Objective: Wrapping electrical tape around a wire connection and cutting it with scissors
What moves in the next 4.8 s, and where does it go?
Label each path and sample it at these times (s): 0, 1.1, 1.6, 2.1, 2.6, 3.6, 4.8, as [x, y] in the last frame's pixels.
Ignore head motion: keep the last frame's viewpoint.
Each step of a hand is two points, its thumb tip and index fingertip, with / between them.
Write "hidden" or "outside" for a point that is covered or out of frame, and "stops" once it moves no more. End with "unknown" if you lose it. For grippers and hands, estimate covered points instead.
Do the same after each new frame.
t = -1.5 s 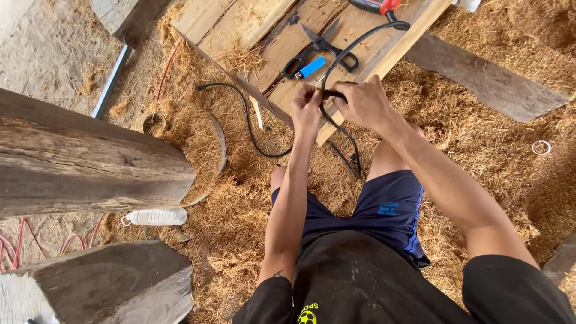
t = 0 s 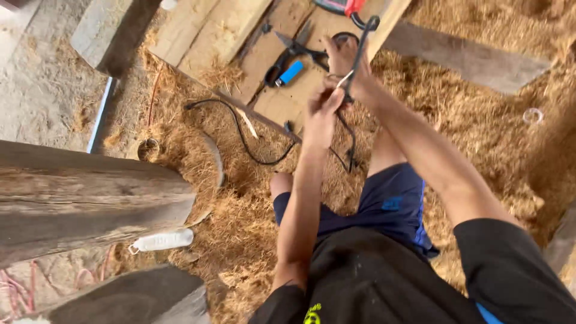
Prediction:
black electrical tape roll: [346, 41] [335, 32] stops
black power cord: [342, 93] [347, 100] [352, 107] [358, 109] [356, 115] [349, 122] [325, 125]
left hand: [343, 92]/[343, 90] [338, 97]/[339, 97] [342, 104]/[343, 104] [351, 115]/[354, 105] [347, 118]/[351, 106] [341, 124]/[345, 115] [322, 127]/[323, 128]
right hand: [318, 64]/[324, 37] [353, 98]/[352, 101] [360, 96]/[355, 99] [365, 94]/[370, 86] [358, 118]/[367, 116] [354, 121]/[355, 126] [331, 119]/[324, 117]

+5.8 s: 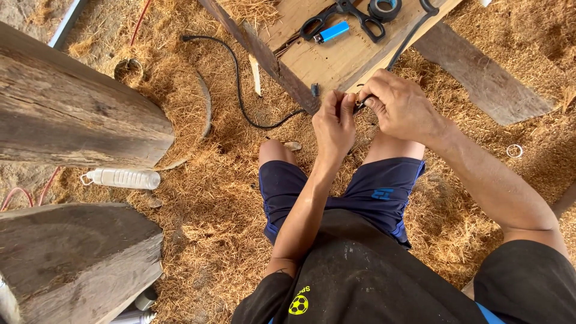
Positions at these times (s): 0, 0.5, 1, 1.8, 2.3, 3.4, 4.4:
left hand: [351, 94]/[353, 104] [349, 95]/[350, 105] [349, 95]/[350, 105] [354, 89]/[353, 98] [345, 93]/[347, 99] [354, 85]/[356, 91] [361, 82]/[359, 88]

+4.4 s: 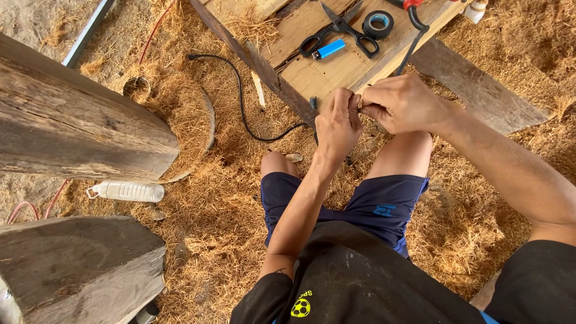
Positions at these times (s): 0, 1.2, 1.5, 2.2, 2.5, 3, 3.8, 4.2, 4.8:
black power cord: [360, 108] [344, 99] [350, 100] [343, 105] [331, 94] [341, 102] [350, 115] [349, 116] [340, 107]
left hand: [356, 96]/[354, 101] [335, 94]/[344, 90] [348, 109]/[344, 96] [337, 111]/[336, 102] [330, 99]/[329, 88] [334, 100]/[339, 91] [346, 118]/[345, 111] [345, 118]/[347, 112] [340, 110]/[338, 95]
right hand: [368, 108]/[366, 103] [360, 93]/[354, 75] [381, 72]/[389, 49] [359, 83]/[361, 82] [350, 81]/[353, 80] [348, 88]/[350, 95] [355, 111]/[361, 114] [350, 114]/[357, 115] [346, 92]/[345, 91]

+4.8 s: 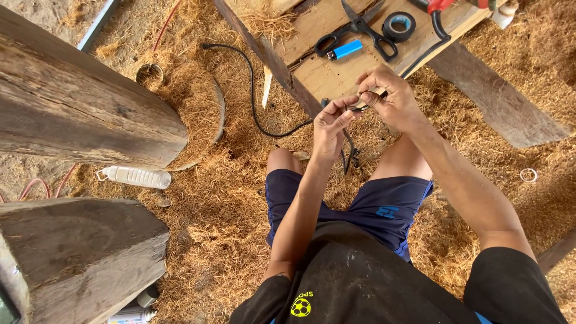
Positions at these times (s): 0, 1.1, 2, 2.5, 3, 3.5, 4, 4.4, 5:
black power cord: [353, 109] [348, 83] [431, 110] [421, 104] [410, 98] [409, 78] [382, 72] [378, 66] [374, 69]
blue lighter: [345, 50] [410, 6] [475, 119] [462, 122] [455, 110] [454, 95] [413, 87] [403, 91] [396, 88]
left hand: [352, 112]/[352, 97] [347, 94]/[343, 79] [419, 76]/[444, 67] [414, 89]/[428, 84] [402, 98]/[417, 81] [412, 87]/[410, 83] [387, 76]/[383, 72] [382, 73]/[380, 64] [376, 73]/[373, 69]
right hand: [360, 94]/[359, 92] outside [448, 92]/[453, 103] [433, 92]/[442, 98] [423, 91]/[426, 90] [429, 78]/[427, 82] [412, 76]/[398, 74] [403, 70]/[389, 83] [401, 62]/[386, 84]

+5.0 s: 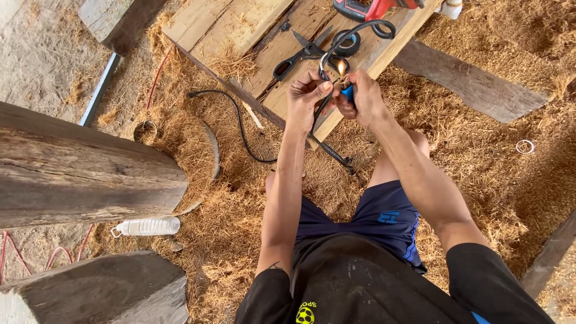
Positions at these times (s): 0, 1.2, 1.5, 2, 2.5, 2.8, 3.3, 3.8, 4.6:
black power cord: [325, 78] [326, 80] [326, 81] [326, 82] [327, 81] [328, 82] [331, 86] [311, 89] [303, 85]
blue lighter: [347, 91] [345, 95] [345, 95] [345, 98] [346, 98] [369, 83] [354, 101] [323, 81] hidden
left hand: [328, 82]/[325, 79] [328, 84]/[327, 81] [327, 86]/[327, 82] [328, 87]/[326, 84] [328, 88]/[327, 83] [329, 90]/[327, 83] [333, 94]/[330, 92] [309, 92]/[311, 92] [301, 91]/[301, 88]
right hand: [348, 67]/[340, 89] [343, 81]/[344, 105] [343, 82]/[344, 106] [342, 83]/[345, 105] [341, 84]/[338, 109] [346, 92]/[348, 77] [360, 87]/[348, 84] [328, 90]/[331, 81] [282, 59]/[310, 32]

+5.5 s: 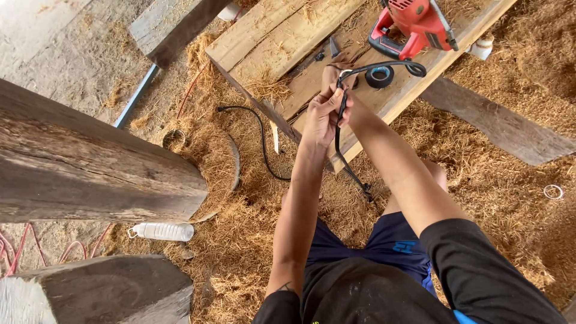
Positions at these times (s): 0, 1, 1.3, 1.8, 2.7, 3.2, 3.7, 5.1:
black power cord: [341, 86] [359, 89] [368, 93] [374, 125] [381, 122] [372, 122] [364, 114] [349, 92]
black-handled scissors: [337, 56] [413, 133] [427, 161] [431, 159] [427, 161] [402, 144] [397, 135] [387, 154]
left hand: [337, 89]/[342, 87] [357, 92]/[361, 91] [366, 99]/[370, 96] [376, 107]/[379, 103] [383, 104]/[387, 102] [379, 110]/[380, 111] [374, 103]/[372, 106] [356, 94]/[352, 98]
right hand: [324, 81]/[347, 66] [400, 148]/[393, 142] [382, 173]/[397, 131] [412, 150]/[421, 110] [394, 163]/[416, 118] [386, 168]/[399, 129] [379, 153]/[392, 119] [371, 149]/[372, 120]

